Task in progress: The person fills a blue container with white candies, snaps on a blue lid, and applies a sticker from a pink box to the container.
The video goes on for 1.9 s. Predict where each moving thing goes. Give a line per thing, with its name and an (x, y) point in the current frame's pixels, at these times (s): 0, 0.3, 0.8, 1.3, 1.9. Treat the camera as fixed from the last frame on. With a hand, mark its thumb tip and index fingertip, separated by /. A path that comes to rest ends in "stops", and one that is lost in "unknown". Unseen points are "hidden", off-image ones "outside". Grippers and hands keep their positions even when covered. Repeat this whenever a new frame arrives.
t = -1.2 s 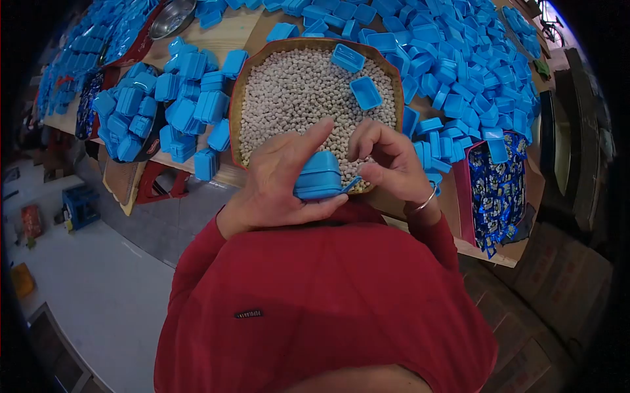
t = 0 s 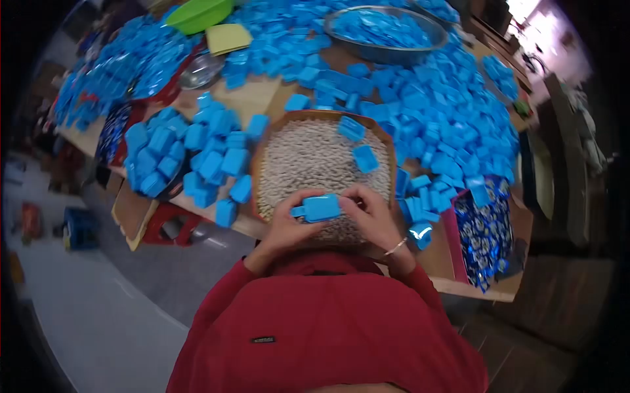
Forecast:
small blue container with candy packet: (321, 215) (318, 209) (312, 205) (320, 208) (321, 208)
blue plastic lid with tabs: (320, 206) (355, 201) (378, 202) stops
right hand: (342, 200)/(344, 201) (384, 204)/(383, 205) (414, 111)/(417, 109) (404, 26)/(403, 24) (355, 150)/(352, 142)

